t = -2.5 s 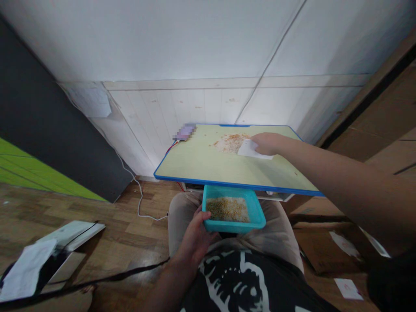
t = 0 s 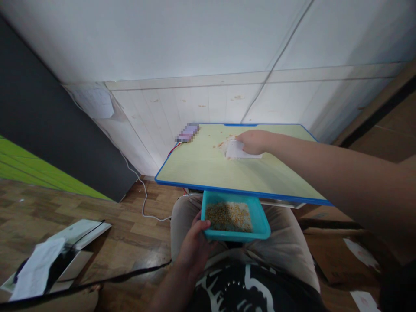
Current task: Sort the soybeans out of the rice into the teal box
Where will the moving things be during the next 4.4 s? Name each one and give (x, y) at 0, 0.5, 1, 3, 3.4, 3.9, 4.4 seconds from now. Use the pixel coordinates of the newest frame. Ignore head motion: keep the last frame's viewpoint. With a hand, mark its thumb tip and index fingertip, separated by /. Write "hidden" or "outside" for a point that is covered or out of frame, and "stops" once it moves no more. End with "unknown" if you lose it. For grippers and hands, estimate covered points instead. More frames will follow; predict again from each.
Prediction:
white paper card: (241, 149) (227, 147) (229, 152) (274, 150) (261, 158) (249, 164) (243, 169)
right hand: (246, 148)/(237, 145) (232, 146)/(224, 142) (234, 150)/(226, 148) (275, 147)/(267, 145) (261, 159)/(253, 158) (247, 164)/(242, 163) (243, 170)/(235, 168)

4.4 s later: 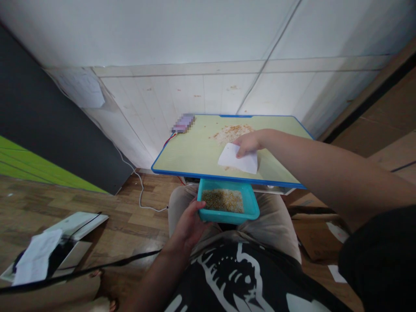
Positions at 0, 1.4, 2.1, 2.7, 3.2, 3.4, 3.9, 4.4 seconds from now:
right hand: (237, 159)/(230, 158) (228, 170)/(224, 166) (229, 170)/(225, 167) (234, 161)/(226, 157) (226, 169)/(223, 164) (227, 169)/(224, 164) (228, 170)/(225, 165) (233, 171)/(228, 167)

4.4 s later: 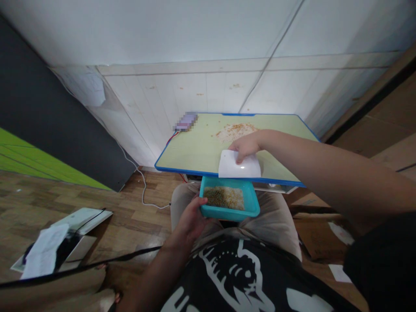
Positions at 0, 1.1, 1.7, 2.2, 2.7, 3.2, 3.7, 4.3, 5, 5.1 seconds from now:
white paper card: (239, 165) (249, 159) (282, 157) (292, 131) (261, 120) (262, 126) (267, 130) (273, 136) (267, 142) (267, 143)
left hand: (209, 199)/(213, 192) (206, 202)/(209, 192) (203, 203)/(205, 194) (202, 205)/(204, 196) (204, 207)/(204, 197) (207, 206)/(205, 194) (209, 205)/(207, 194) (213, 205)/(213, 194) stops
right hand: (235, 169)/(230, 165) (248, 160)/(241, 158) (278, 159)/(272, 154) (294, 129)/(283, 125) (266, 125)/(260, 125) (270, 130)/(264, 130) (273, 135)/(269, 136) (273, 138)/(268, 136) (270, 140)/(262, 144) (269, 142)/(262, 145)

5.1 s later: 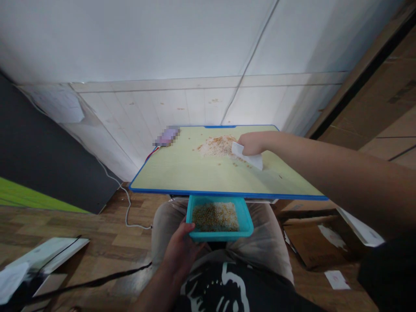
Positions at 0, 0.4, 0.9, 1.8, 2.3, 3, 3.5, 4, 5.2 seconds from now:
white paper card: (247, 155) (242, 161) (239, 165) (228, 152) (172, 168) (202, 172) (218, 172) (226, 172) (228, 157)
right hand: (248, 154)/(242, 157) (241, 161)/(240, 163) (233, 165)/(231, 167) (236, 153)/(228, 153) (182, 160)/(173, 164) (211, 165)/(200, 170) (227, 168)/(214, 171) (233, 166)/(223, 170) (239, 157)/(231, 158)

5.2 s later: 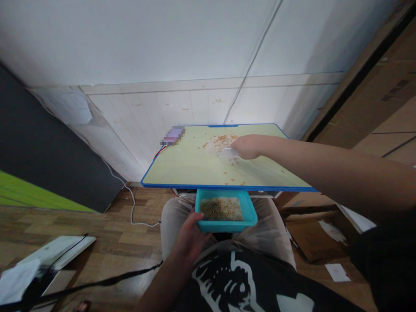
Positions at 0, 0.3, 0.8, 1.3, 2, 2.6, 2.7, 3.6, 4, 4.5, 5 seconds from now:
teal plastic box: (225, 210) (226, 209) (227, 210) (228, 209) (228, 209) (228, 209) (228, 209) (227, 209) (218, 208) (209, 208) (211, 207)
white paper card: (232, 154) (233, 155) (238, 159) (237, 163) (234, 169) (233, 170) (233, 170) (235, 168) (206, 149) (177, 169) (214, 168)
left hand: (204, 214)/(207, 203) (206, 213)/(209, 203) (208, 212)/(210, 201) (207, 212)/(211, 202) (208, 212)/(210, 204) (209, 212)/(211, 202) (208, 212)/(210, 202) (208, 212)/(210, 203) (199, 214)/(199, 204) (190, 215)/(193, 205) (192, 213)/(195, 203)
right hand: (243, 153)/(236, 155) (240, 156)/(234, 154) (241, 159)/(236, 158) (239, 162)/(234, 162) (236, 166)/(230, 169) (233, 170)/(229, 171) (233, 170)/(229, 171) (236, 167)/(229, 168) (214, 151)/(207, 149) (188, 164)/(181, 167) (218, 166)/(213, 167)

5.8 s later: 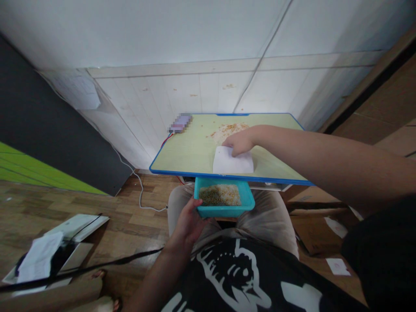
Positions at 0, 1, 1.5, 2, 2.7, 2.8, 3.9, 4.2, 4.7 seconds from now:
teal plastic box: (224, 197) (224, 198) (221, 203) (224, 207) (235, 207) (235, 207) (228, 193) (229, 202) (228, 208)
white paper card: (233, 160) (240, 153) (252, 152) (258, 151) (265, 149) (265, 149) (265, 148) (264, 147) (261, 125)
left hand: (203, 200)/(206, 191) (204, 204)/(206, 195) (199, 212)/(201, 201) (199, 217)/(200, 205) (209, 217)/(209, 201) (209, 217)/(209, 200) (198, 201)/(202, 188) (203, 209)/(208, 197) (201, 215)/(208, 201)
right hand: (237, 157)/(230, 157) (246, 151)/(239, 152) (259, 152)/(254, 152) unknown

